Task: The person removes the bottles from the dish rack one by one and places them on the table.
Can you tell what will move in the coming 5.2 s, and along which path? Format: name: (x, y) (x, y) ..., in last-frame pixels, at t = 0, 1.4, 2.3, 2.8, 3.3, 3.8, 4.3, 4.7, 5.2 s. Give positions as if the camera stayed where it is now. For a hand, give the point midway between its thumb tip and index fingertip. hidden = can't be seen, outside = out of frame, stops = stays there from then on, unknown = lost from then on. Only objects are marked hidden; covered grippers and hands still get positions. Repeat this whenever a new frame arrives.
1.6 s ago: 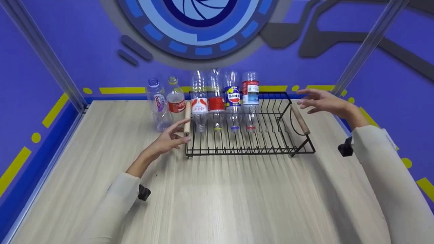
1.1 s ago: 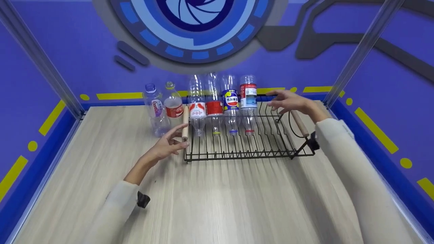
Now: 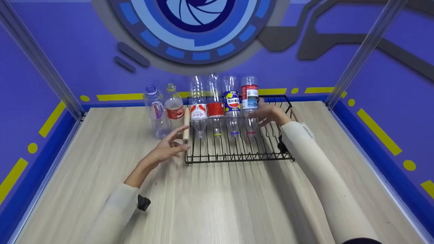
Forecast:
clear water bottle with red and white label and red neck ring: (250, 104) (258, 101) (247, 121) (245, 130) (245, 133) (243, 137) (237, 142) (237, 145) (229, 140)
left hand: (191, 138) (192, 138) (191, 138) (191, 138) (190, 134) (208, 141) (218, 145) (223, 149) (211, 144)
right hand: (255, 110) (264, 114) (263, 122) (261, 129) (261, 132) (259, 134) (253, 138) (254, 140) (264, 132)

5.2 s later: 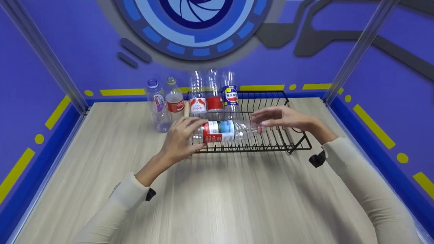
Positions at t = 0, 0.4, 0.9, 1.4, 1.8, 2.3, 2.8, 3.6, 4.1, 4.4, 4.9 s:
clear water bottle with red and white label and red neck ring: (226, 131) (205, 114) (178, 95) (157, 84) (137, 80) (117, 87) (125, 101) (138, 115) (140, 115) (139, 114) (141, 111)
left hand: (210, 135) (192, 125) (168, 114) (153, 110) (140, 108) (132, 108) (137, 118) (145, 129) (144, 125) stops
right hand: (260, 124) (282, 113) (299, 113) (300, 119) stops

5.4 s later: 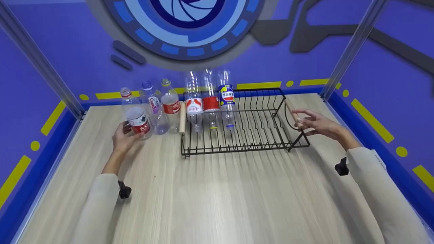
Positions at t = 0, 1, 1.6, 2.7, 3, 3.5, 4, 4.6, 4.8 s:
left hand: (139, 130) (169, 136) (187, 131) stops
right hand: (297, 118) (298, 118) (297, 118) (297, 119) (299, 113) (282, 100) (253, 102) (234, 101) (234, 103)

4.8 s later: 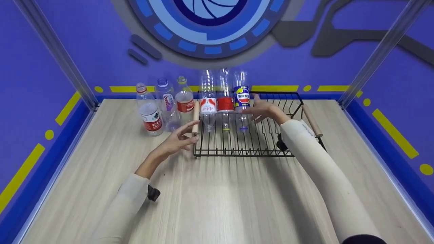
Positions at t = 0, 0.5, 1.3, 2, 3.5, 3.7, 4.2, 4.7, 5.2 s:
clear Pepsi bottle with blue label: (242, 100) (243, 100) (262, 96) (264, 95) (240, 135) (237, 139) (236, 146) (236, 146) (223, 140)
left hand: (200, 133) (201, 133) (201, 132) (200, 132) (205, 129) (213, 137) (222, 149) (222, 149) (208, 146)
right hand: (249, 106) (249, 106) (266, 103) (278, 103) (264, 133) (260, 137) (259, 139) (261, 140) (284, 123)

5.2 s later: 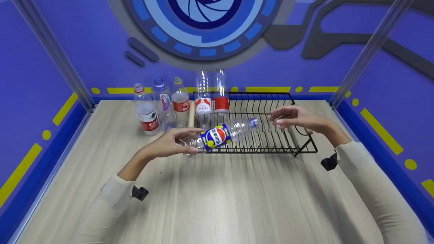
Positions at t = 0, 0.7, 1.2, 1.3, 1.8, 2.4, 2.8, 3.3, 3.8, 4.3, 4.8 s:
clear Pepsi bottle with blue label: (218, 136) (186, 107) (154, 95) (147, 94) (127, 97) (113, 106) (118, 112) (124, 115) stops
left hand: (203, 143) (175, 123) (156, 116) (153, 115) (138, 115) (126, 121) (127, 126) (132, 128) (133, 127) (135, 128) (129, 133)
right hand: (276, 121) (300, 119) (309, 120) (309, 121) (307, 126) stops

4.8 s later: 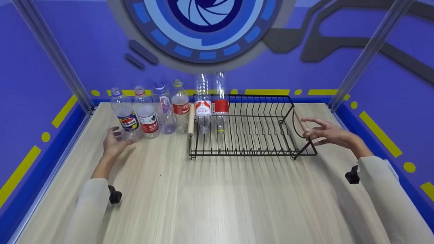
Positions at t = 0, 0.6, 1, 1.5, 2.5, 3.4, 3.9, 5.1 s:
left hand: (129, 136) (140, 140) (159, 140) (184, 138) (195, 136) stops
right hand: (306, 127) (306, 127) (306, 127) (307, 127) (307, 127) (296, 110) (264, 111) (227, 112)

